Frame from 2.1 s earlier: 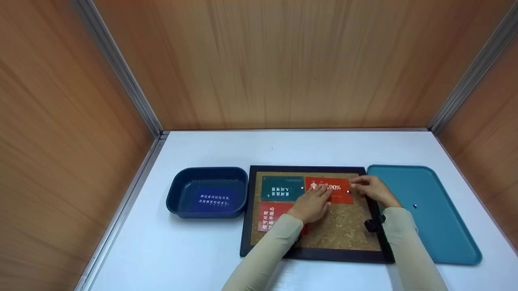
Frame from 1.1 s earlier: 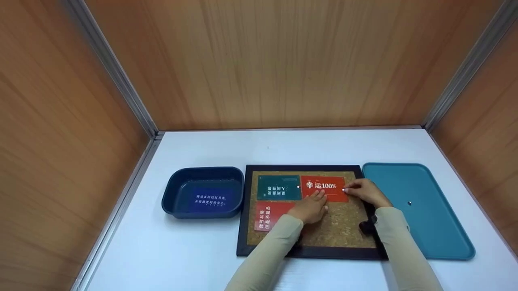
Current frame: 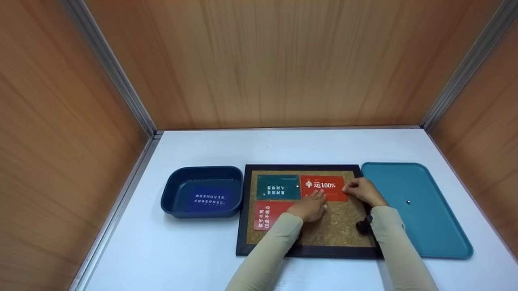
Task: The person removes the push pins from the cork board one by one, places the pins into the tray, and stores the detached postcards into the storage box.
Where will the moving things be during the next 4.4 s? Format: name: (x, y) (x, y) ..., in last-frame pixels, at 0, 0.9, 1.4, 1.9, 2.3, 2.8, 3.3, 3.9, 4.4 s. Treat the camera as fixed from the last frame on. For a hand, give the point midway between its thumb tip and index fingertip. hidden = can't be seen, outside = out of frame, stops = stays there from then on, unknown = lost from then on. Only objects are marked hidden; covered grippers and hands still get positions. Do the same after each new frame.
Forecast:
silver push pin: (342, 190) (343, 190) (343, 190) (343, 190) (345, 190) (352, 188) (363, 186) (378, 184) (390, 186)
right hand: (340, 190) (340, 190) (339, 190) (341, 191) (341, 189) (348, 187) (361, 184) (377, 183) (388, 185)

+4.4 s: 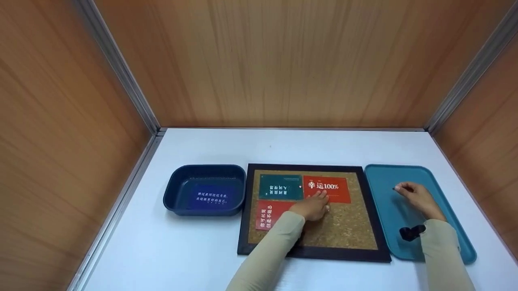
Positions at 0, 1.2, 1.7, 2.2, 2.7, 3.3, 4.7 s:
silver push pin: (393, 188) (409, 200) (408, 202) stops
right hand: (392, 188) (409, 200) (408, 202) (408, 202) (411, 193) (397, 181) (354, 179)

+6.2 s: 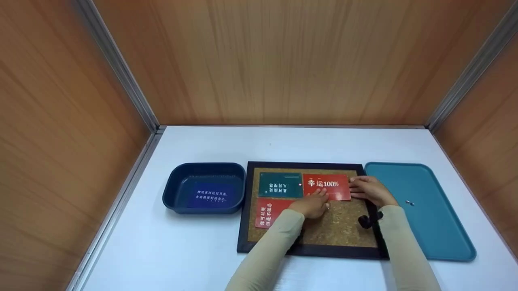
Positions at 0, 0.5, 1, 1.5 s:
right hand: (345, 181) (341, 185) (340, 190) (340, 190)

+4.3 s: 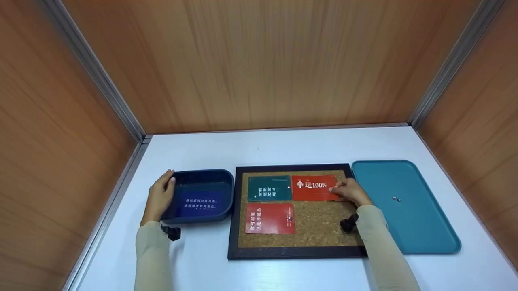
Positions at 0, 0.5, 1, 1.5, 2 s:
left hand: (169, 174) (160, 179) (154, 186) stops

